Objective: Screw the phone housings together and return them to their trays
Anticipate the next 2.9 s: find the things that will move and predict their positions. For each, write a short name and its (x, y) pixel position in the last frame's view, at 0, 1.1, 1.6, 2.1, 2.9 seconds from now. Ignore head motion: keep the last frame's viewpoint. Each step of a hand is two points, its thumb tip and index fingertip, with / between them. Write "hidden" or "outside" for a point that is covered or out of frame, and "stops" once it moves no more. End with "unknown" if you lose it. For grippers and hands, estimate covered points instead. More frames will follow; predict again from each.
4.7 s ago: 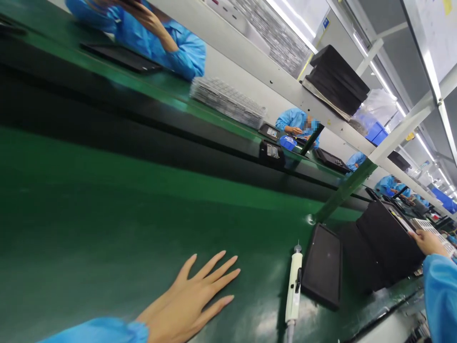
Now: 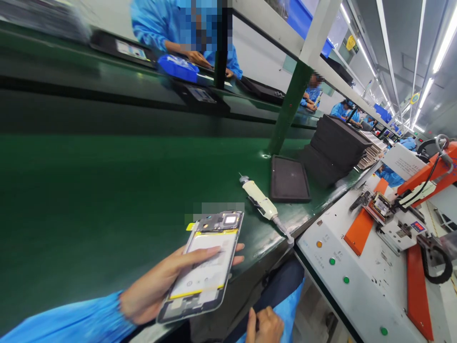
black-screen phone with yellow sticker: hidden (426, 278) (361, 235) (286, 186) (296, 181)
open-backed phone with white battery: (202, 265) hidden (209, 264) (207, 265) (450, 269)
right hand: (258, 314)/(252, 328) (419, 289)/(423, 302) unknown

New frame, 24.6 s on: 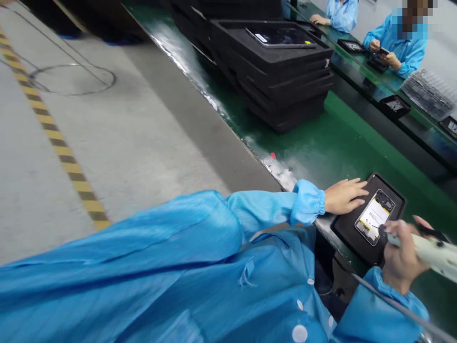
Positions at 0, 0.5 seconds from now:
left hand: (362, 201)/(370, 194) (356, 203)/(358, 189)

